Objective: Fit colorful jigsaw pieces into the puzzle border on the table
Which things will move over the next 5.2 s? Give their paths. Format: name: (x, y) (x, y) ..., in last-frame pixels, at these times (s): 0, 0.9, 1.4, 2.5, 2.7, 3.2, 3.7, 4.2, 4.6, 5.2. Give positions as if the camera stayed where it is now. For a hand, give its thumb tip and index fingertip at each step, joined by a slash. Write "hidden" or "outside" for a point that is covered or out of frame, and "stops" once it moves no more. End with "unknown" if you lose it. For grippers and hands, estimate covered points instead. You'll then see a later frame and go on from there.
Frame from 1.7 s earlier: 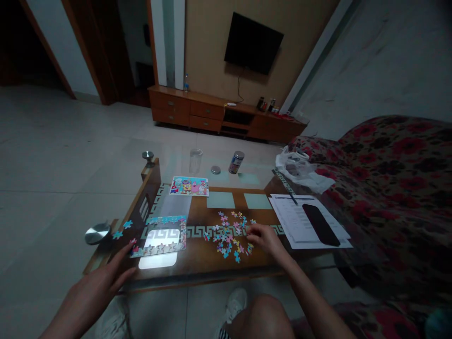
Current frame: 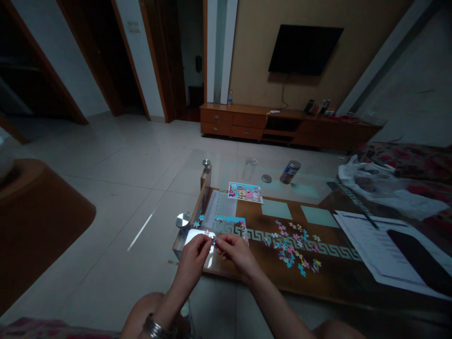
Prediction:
dark blue jigsaw piece: (215, 241) (310, 248) hidden hidden hidden hidden hidden hidden hidden hidden
pink jigsaw piece: hidden hidden hidden (313, 270) (314, 271) (316, 272) (313, 272) (282, 252) (228, 230) (207, 228)
left hand: (211, 240)/(212, 248) (241, 281)/(241, 275) (237, 284)/(244, 278) (247, 285)/(250, 285) (248, 286)/(251, 285) (244, 286)/(249, 286) (236, 287)/(247, 290) (229, 266)/(234, 270) (203, 253)/(212, 246) (206, 259)/(214, 246)

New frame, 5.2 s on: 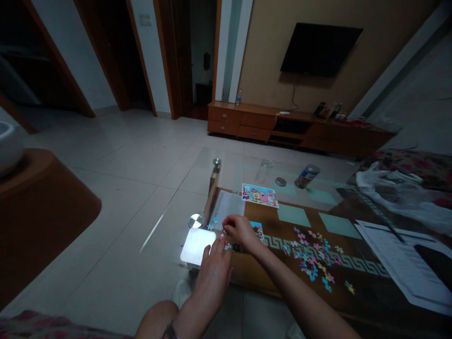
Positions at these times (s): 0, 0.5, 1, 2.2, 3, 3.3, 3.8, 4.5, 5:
left hand: (226, 267)/(232, 252) (226, 267)/(232, 251) (225, 268)/(233, 250) (211, 252)/(218, 233) (218, 253)/(224, 234) (218, 253)/(222, 236) (220, 252)/(223, 233) (218, 249)/(222, 235) (222, 244)/(223, 231)
right hand: (226, 228)/(222, 227) (225, 227)/(222, 229) (225, 228)/(222, 230) (270, 241)/(264, 241) (273, 254)/(267, 251) stops

